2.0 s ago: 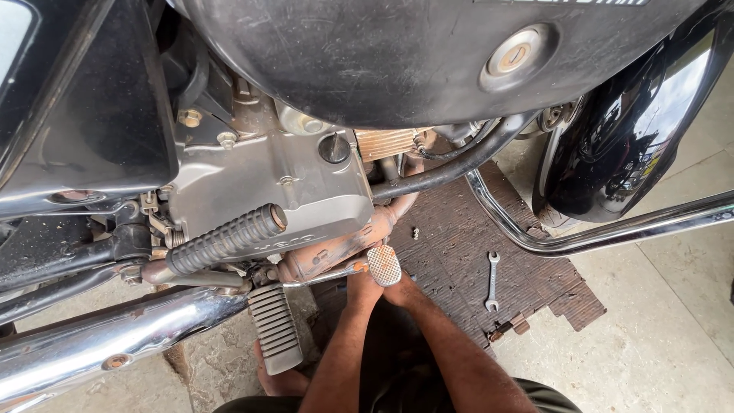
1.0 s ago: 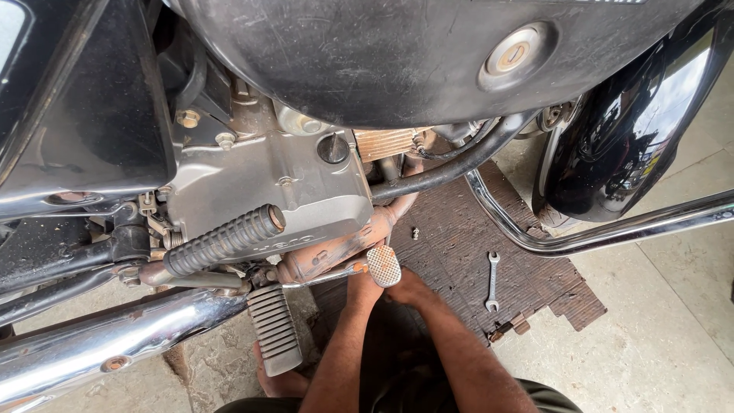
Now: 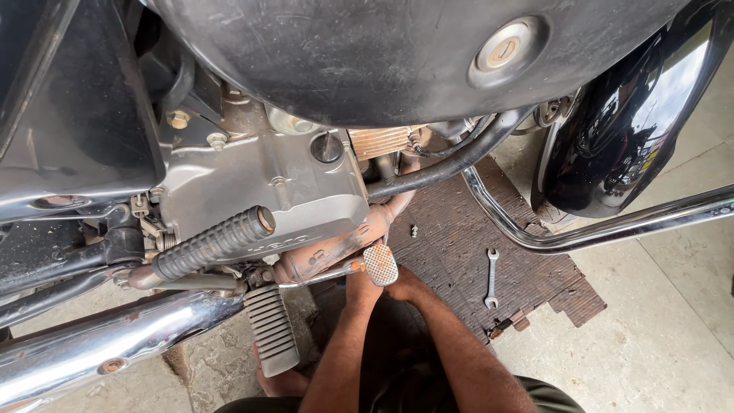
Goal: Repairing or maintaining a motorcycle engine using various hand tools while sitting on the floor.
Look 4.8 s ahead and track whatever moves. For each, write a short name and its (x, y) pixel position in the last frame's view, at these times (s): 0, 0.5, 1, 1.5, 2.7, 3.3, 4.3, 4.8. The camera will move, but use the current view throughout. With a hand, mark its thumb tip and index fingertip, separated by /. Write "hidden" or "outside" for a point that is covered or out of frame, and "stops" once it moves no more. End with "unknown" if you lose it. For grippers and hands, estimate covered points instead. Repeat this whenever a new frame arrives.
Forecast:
T-handle socket wrench with blue handle: (385, 237) (387, 238) (388, 238) (386, 239) (387, 239) hidden (351, 238) (368, 240)
left hand: (385, 256)/(382, 247) (385, 257)/(381, 241) (386, 262)/(384, 253) (384, 263)/(380, 259) (385, 258)/(383, 249) (384, 262)/(382, 248) (358, 265)/(355, 247) (378, 262)/(374, 241)
right hand: (375, 280)/(379, 276) (377, 275)/(378, 271) (379, 281)/(382, 272) (381, 277)/(386, 273) (376, 279)/(381, 271) (376, 279)/(374, 271) (355, 290)/(358, 283) (364, 291)/(363, 284)

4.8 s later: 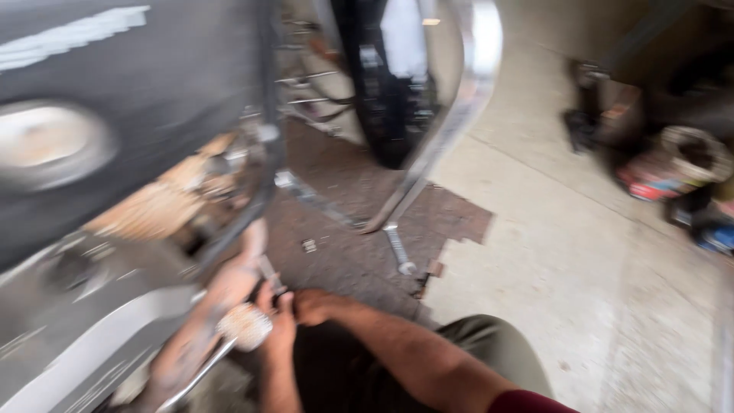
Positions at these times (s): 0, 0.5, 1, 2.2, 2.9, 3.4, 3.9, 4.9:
T-handle socket wrench with blue handle: (272, 276) (278, 268) (276, 269) (248, 197) (273, 311) (271, 316) (268, 314) (274, 316)
left hand: (287, 294)/(273, 277) (287, 286)/(270, 270) (279, 288)/(268, 270) (282, 292)/(273, 276) (281, 311)/(273, 314) (289, 313)/(280, 316) (279, 328)/(277, 327) (264, 313)/(246, 309)
right hand: (299, 322)/(296, 315) (298, 313)/(294, 298) (295, 311)/(295, 299) (266, 333)/(271, 324) (270, 326)/(267, 338) (261, 388)/(249, 369) (269, 335)/(258, 318) (273, 332)/(284, 321)

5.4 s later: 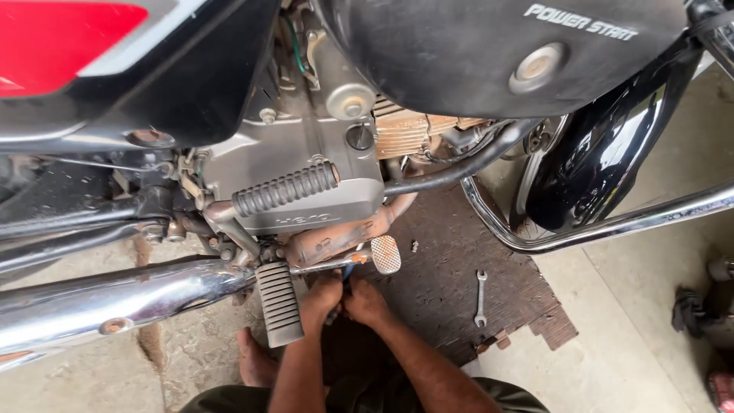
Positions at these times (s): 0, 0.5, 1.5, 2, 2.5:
left hand: (337, 265)/(338, 287) (348, 261)/(343, 262) (387, 254)/(386, 229) (388, 252)/(385, 227) (384, 254)/(385, 236)
right hand: (343, 290)/(347, 290) (354, 273)/(360, 264) (377, 274)/(385, 263) (377, 272)/(379, 256) (361, 290)/(364, 283)

